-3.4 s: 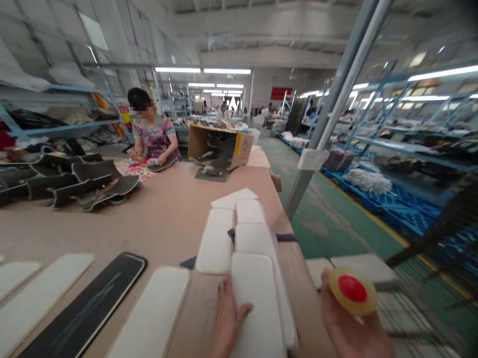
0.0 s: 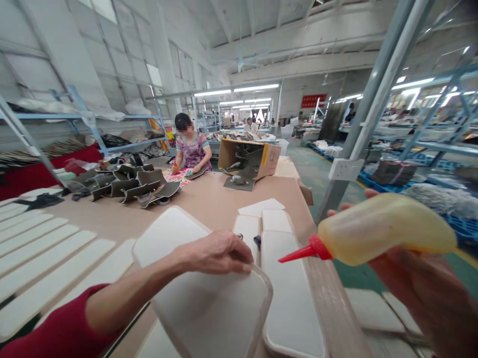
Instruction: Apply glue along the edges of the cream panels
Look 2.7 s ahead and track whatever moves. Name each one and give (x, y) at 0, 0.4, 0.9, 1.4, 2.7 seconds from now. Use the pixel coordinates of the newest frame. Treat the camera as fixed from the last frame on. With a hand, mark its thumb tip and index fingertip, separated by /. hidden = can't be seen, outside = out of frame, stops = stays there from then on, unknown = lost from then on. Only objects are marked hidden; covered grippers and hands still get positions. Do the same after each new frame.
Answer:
glue squeeze bottle with red nozzle: (377, 230) (331, 210) (304, 214) (300, 215) (322, 229)
cream panel with rounded corners: (203, 288) (225, 253) (231, 249) (228, 254) (221, 256)
left hand: (251, 272)/(253, 280) (253, 248)/(254, 252) (256, 247)/(260, 253) (252, 254)/(259, 260) (247, 232)/(242, 237)
right hand: (392, 240)/(373, 197) (331, 210)/(327, 193) (302, 210)/(301, 200) (300, 211)/(295, 198) (313, 234)/(329, 213)

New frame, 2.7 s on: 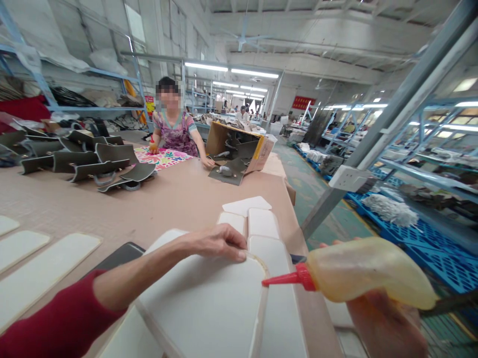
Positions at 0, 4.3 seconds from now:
glue squeeze bottle with red nozzle: (362, 271) (392, 301)
cream panel with rounded corners: (205, 303) (229, 308)
left hand: (249, 263)/(238, 265) (228, 241)/(219, 249)
right hand: (357, 283)/(366, 245) (416, 309)/(398, 291)

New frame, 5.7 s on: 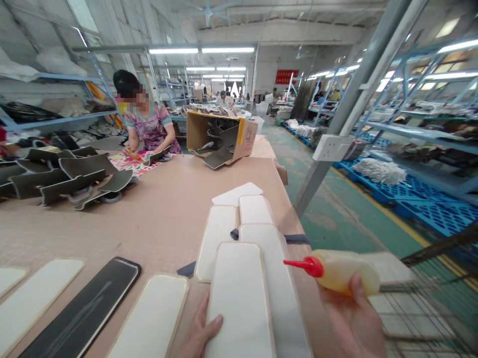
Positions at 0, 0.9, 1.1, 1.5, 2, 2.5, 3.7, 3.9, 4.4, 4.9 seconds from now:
glue squeeze bottle with red nozzle: hidden (396, 279) (403, 289) (391, 293) (385, 296) (386, 307) (361, 304) (356, 303) (345, 307) (339, 306)
cream panel with rounded corners: (239, 303) (220, 298) (221, 299) (215, 303) (212, 303) (210, 305) (204, 305) (204, 302) (201, 287) (206, 274)
left hand: (220, 313)/(212, 290) (168, 322)/(182, 268) (169, 322)/(184, 268) (167, 322)/(184, 266) (171, 313)/(184, 264) (176, 304)/(189, 258) (183, 281)/(191, 242) (185, 275)/(193, 238) (186, 260)/(193, 229) (189, 250)/(194, 224)

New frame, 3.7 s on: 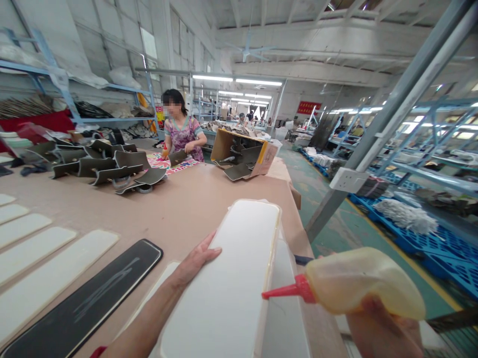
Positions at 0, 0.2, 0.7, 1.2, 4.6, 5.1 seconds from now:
glue squeeze bottle with red nozzle: (358, 282) (355, 283) (346, 281) (342, 279) (366, 288) (398, 287)
cream panel with rounded corners: (233, 273) (233, 271) (231, 262) (233, 254) (234, 250) (241, 257)
left hand: (224, 249)/(223, 229) (224, 245)/(225, 226) (225, 236)/(225, 219) (225, 231)/(226, 216) (215, 236)/(211, 227) (230, 235)/(225, 219)
right hand: (359, 285)/(363, 258) (355, 289)/(359, 265) (346, 283)/(349, 260) (334, 289)/(352, 264) (393, 288)/(367, 267) (410, 293)/(401, 274)

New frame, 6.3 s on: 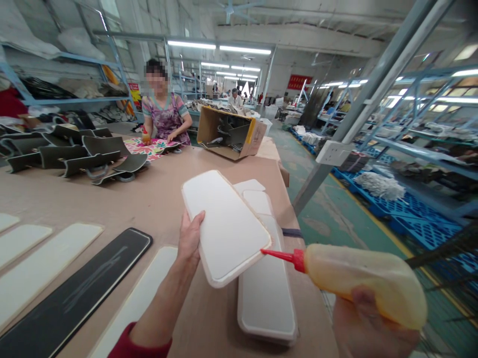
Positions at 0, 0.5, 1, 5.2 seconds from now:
glue squeeze bottle with red nozzle: (358, 278) (358, 276) (357, 274) (333, 259)
cream panel with rounded corners: (224, 225) (225, 222) (219, 219) (215, 243)
left hand: (207, 213)/(199, 206) (207, 212)/(199, 207) (204, 209)/(191, 204) (219, 217)/(224, 202)

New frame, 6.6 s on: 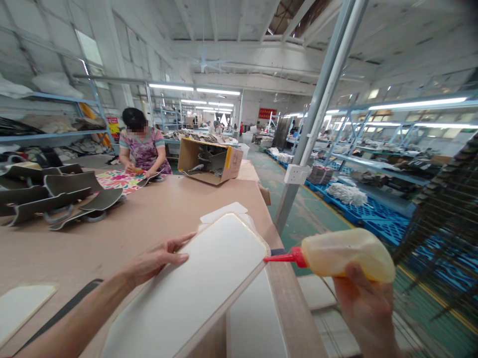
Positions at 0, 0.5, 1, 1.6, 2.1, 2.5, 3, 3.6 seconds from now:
glue squeeze bottle with red nozzle: (344, 256) (341, 257) (334, 260) (324, 263) (320, 266) (314, 270) (308, 273) (297, 276)
cream panel with rounded corners: (196, 286) (202, 280) (204, 282) (204, 287) (207, 289) (208, 287) (211, 285) (210, 276)
left hand: (190, 257)/(200, 234) (194, 256)/(198, 233) (195, 255)/(197, 234) (196, 252)/(200, 232) (200, 248)/(203, 229) (202, 243)/(204, 227) (204, 241)/(206, 225) (203, 236)/(206, 220)
right hand: (344, 257)/(350, 242) (334, 260)/(351, 249) (326, 263)/(346, 255) (314, 264)/(334, 252) (310, 268)/(330, 243) (304, 271)/(321, 249) (297, 279)/(316, 263) (287, 282)/(306, 259)

